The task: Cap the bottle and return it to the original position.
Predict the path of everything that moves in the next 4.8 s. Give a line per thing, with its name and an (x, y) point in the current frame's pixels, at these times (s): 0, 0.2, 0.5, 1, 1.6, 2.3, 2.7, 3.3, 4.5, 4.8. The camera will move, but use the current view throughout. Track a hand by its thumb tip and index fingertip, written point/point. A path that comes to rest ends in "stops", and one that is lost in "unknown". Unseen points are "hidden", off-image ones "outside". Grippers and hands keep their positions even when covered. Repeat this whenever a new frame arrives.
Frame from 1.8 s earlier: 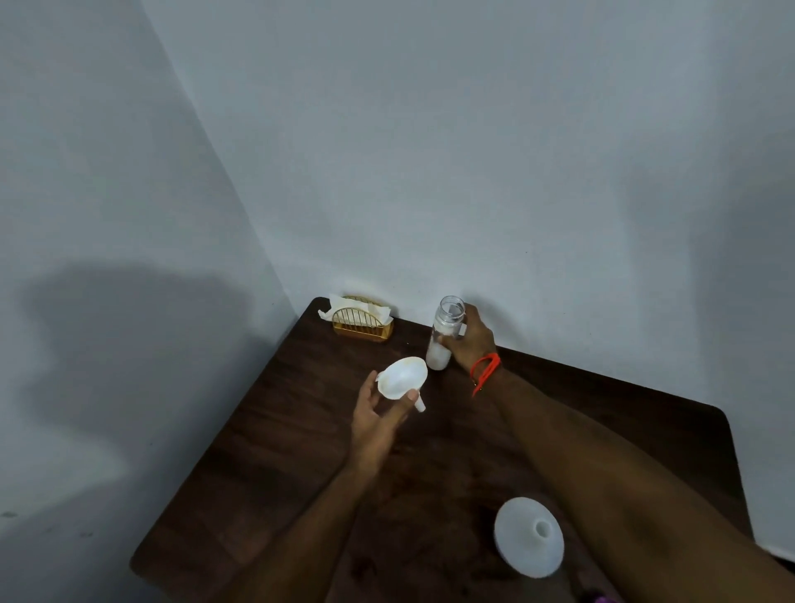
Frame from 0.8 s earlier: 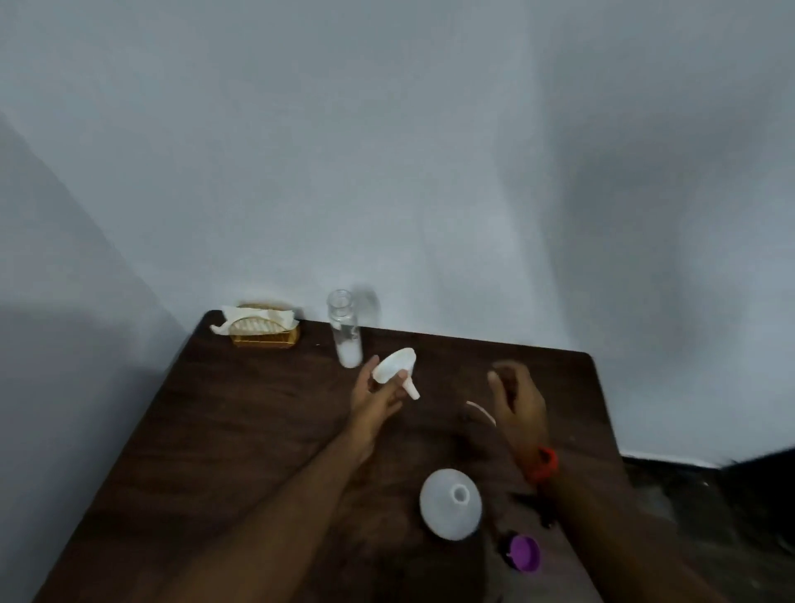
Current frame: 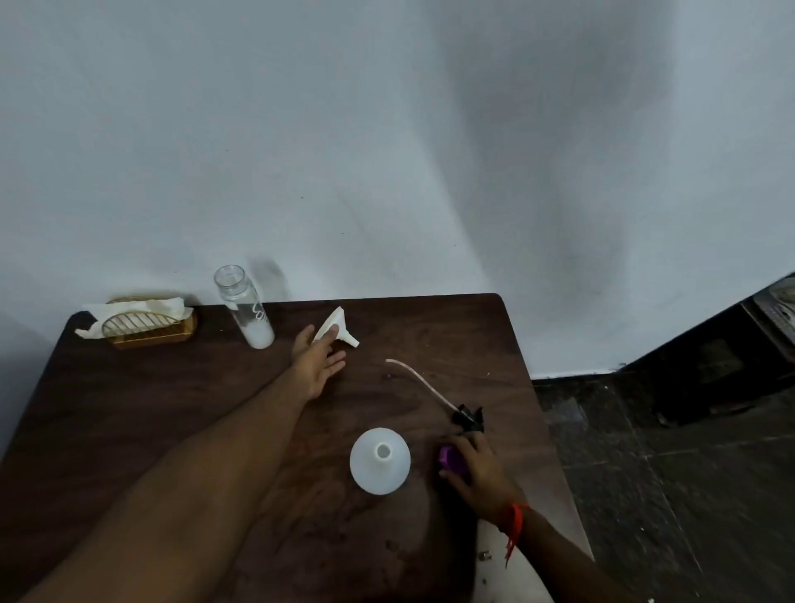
purple bottle cap: (452, 460) (451, 397) (356, 285) (237, 263) (232, 269) (222, 277) (228, 276) (225, 277) (226, 275) (221, 266)
left hand: (339, 329)/(316, 328) (329, 346)/(310, 335) (270, 334)/(248, 332) (254, 294)/(210, 287) (240, 294)/(229, 279) (251, 297)/(230, 278) (249, 300)/(233, 280) (250, 306)/(230, 285) (249, 305)/(217, 293) (250, 306)/(220, 294)
right hand: (441, 472)/(445, 435) (432, 411)/(442, 380) (342, 306)/(351, 272) (224, 278)/(234, 256) (218, 287)/(228, 256) (228, 259)/(237, 261) (230, 291)/(229, 262) (217, 296)/(221, 270) (243, 307)/(241, 267) (253, 310)/(242, 291)

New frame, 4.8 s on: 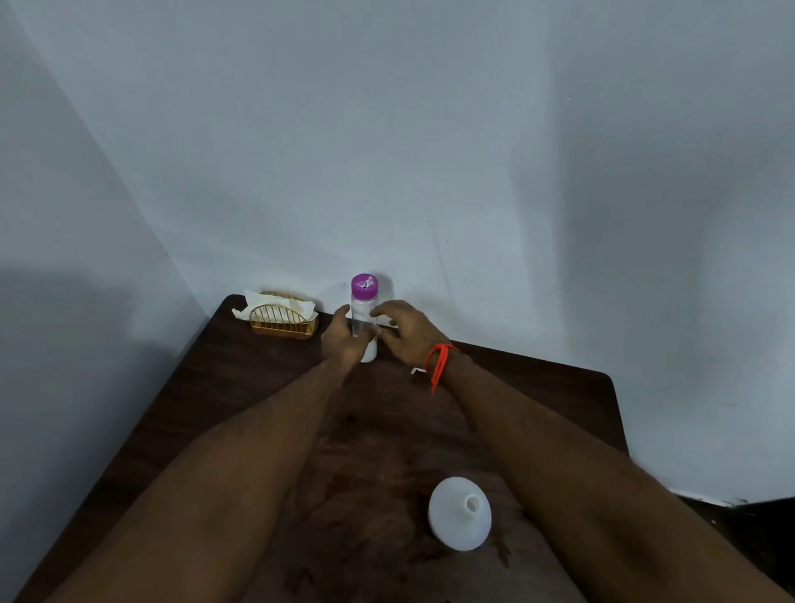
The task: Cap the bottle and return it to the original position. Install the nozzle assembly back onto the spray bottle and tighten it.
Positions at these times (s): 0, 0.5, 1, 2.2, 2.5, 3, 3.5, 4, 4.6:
black spray nozzle with tube: (540, 524) (540, 524) (540, 524) (559, 521) (548, 507) (568, 503) (617, 532) (636, 507) (621, 505)
left hand: (377, 326)/(353, 309) (373, 323)/(355, 306) (380, 334)/(334, 306) (475, 526)/(455, 485) (470, 521)/(451, 482) (470, 522)/(450, 481) stops
right hand: (381, 331)/(375, 312) (378, 326)/(365, 290) (399, 325)/(390, 286) (551, 505)/(562, 497) (537, 490)/(554, 478) (541, 498)/(549, 474) (594, 511)/(565, 480) (625, 521)/(592, 476) (622, 520)/(583, 483)

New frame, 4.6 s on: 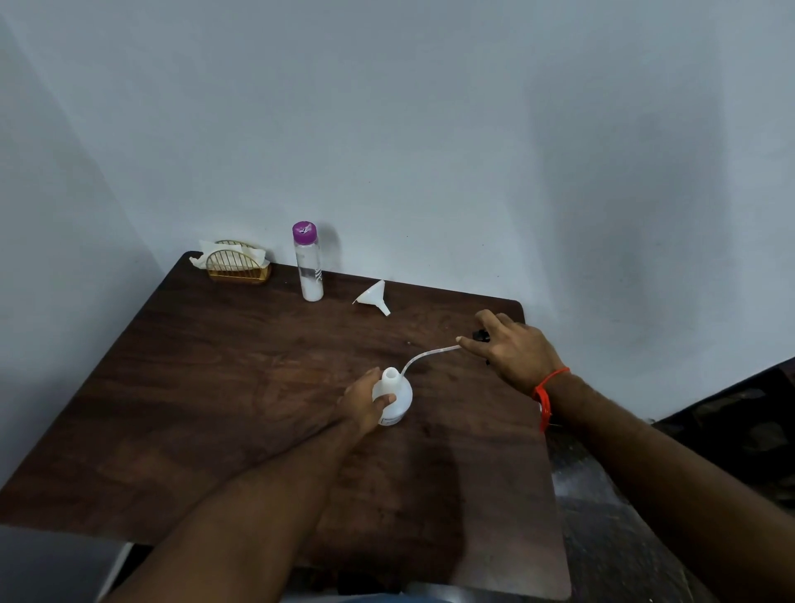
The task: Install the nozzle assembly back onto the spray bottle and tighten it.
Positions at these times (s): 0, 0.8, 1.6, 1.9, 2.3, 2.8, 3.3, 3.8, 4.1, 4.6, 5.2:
black spray nozzle with tube: (482, 339) (472, 332) (399, 348) (389, 358) (404, 362) (408, 363) (379, 366) (385, 366) (386, 367) stops
right hand: (492, 363)/(464, 339) (482, 353)/(455, 332) (400, 376)/(378, 321) (394, 384)/(371, 328) (393, 344)/(385, 344) (429, 387)/(403, 351) (390, 379)/(381, 354) (391, 375)/(390, 362) (387, 379)/(391, 365) (379, 379)/(393, 365) (383, 384)/(392, 371)

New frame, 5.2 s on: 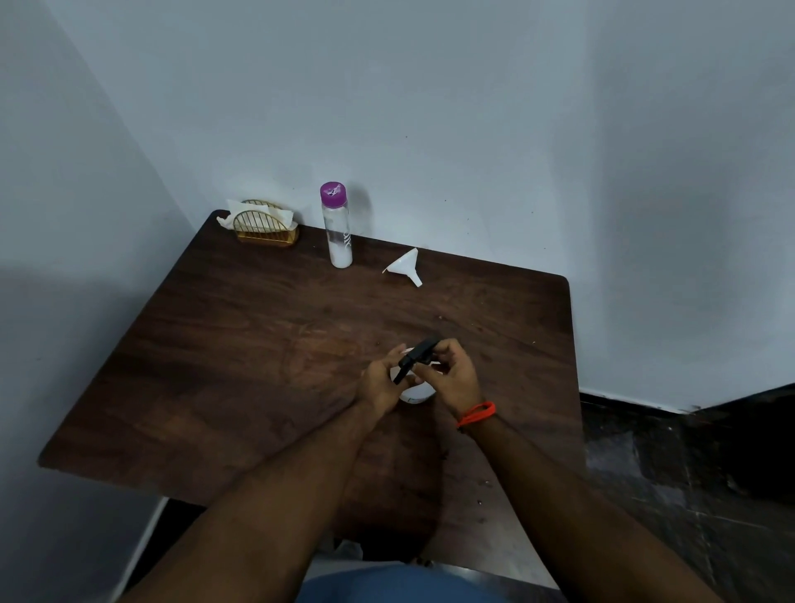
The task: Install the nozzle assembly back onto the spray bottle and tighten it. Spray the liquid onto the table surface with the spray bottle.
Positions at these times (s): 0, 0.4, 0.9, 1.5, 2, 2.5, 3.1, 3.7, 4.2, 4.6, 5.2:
white spray bottle body: (417, 383) (417, 384) (418, 384) (419, 383) (417, 383) (413, 387) (414, 385) (417, 388) (456, 418) (517, 457) (566, 463)
black spray nozzle with tube: (417, 356) (416, 355) (415, 354) (415, 353) (416, 351) (412, 352) (413, 350) (425, 353) (465, 351) (471, 384) (500, 400)
left hand: (420, 379)/(409, 353) (418, 380)/(408, 358) (423, 378)/(408, 361) (421, 380)/(410, 364) (419, 379)/(407, 364) (412, 377)/(402, 364) (417, 377)/(403, 360) (424, 387)/(408, 359) (475, 418)/(454, 377) (486, 445)/(479, 433) (449, 464)/(445, 465)
right hand: (412, 366)/(422, 352) (413, 363)/(414, 346) (416, 366)/(413, 346) (412, 365)/(413, 349) (417, 363)/(413, 350) (408, 364)/(410, 352) (412, 360)/(416, 354) (415, 374)/(421, 360) (434, 367)/(438, 336) (451, 398)/(451, 399) (490, 417)/(499, 419)

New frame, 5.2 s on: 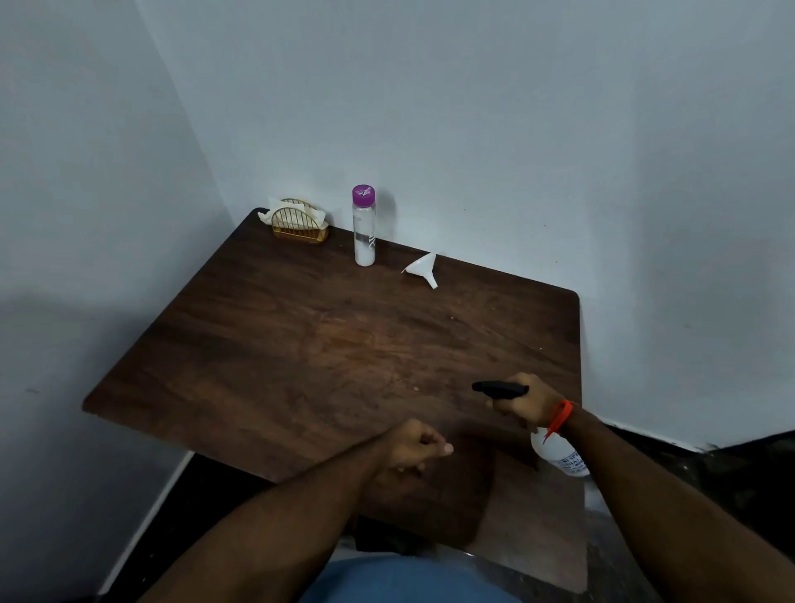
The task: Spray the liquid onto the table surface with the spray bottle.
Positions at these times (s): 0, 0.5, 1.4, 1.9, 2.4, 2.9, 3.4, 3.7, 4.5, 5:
white spray bottle body: (560, 451) (565, 444) (537, 429) (528, 430) (498, 422) (527, 445) (528, 445) (527, 445) (543, 442) (564, 435)
black spray nozzle with tube: (501, 389) (508, 374) (481, 367) (471, 373) (519, 349) (480, 363) (479, 363) (478, 364) (480, 384) (504, 366)
left hand: (448, 445)/(445, 447) (441, 439)/(438, 444) (441, 435)/(440, 439) (436, 435)/(435, 439) (437, 433)/(435, 437) (430, 429)/(428, 431) (435, 430)/(434, 433) (432, 433)/(432, 436) stops
right hand: (490, 403)/(499, 408) (498, 388)/(503, 393) (465, 385)/(469, 393) (459, 388)/(456, 394) (493, 343)/(487, 358) (467, 374)/(460, 360) (467, 376)/(461, 364) (466, 378)/(457, 366) (475, 401)/(485, 409) (491, 379)/(502, 383)

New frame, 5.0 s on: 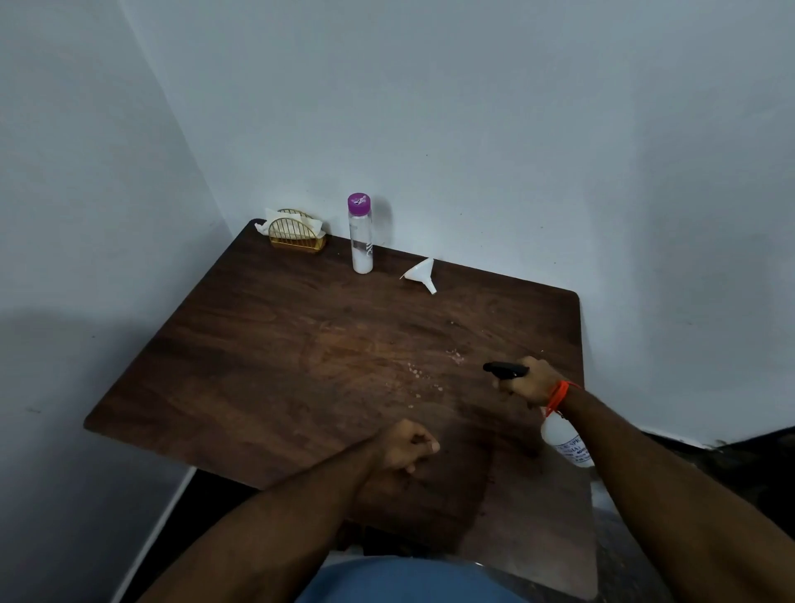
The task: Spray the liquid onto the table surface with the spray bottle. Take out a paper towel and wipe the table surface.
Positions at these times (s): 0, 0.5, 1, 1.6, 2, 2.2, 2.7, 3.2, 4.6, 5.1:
white spray bottle body: (568, 439) (543, 431) (570, 443) (517, 407) (489, 378) (484, 361) (482, 295) (485, 273) stops
black spray nozzle with tube: (506, 370) (480, 374) (504, 400) (526, 343) (506, 315) (504, 302) (501, 257) (494, 233) stops
left hand: (434, 443)/(432, 447) (427, 444)/(424, 451) (433, 447)/(428, 454) (426, 439)/(424, 445) (427, 420)/(427, 425) (431, 403)/(433, 406) (427, 341)/(431, 337) (411, 342)/(414, 339) (284, 248)/(282, 241) (275, 247)/(275, 243)
right hand: (493, 384)/(504, 388) (468, 390)/(484, 395) (508, 416)/(517, 420) (500, 347)/(497, 338) (484, 314)/(488, 314) (479, 303)/(488, 308) (486, 281)/(497, 271) (491, 257)/(499, 242) (307, 232)/(302, 226) (294, 225)/(299, 216)

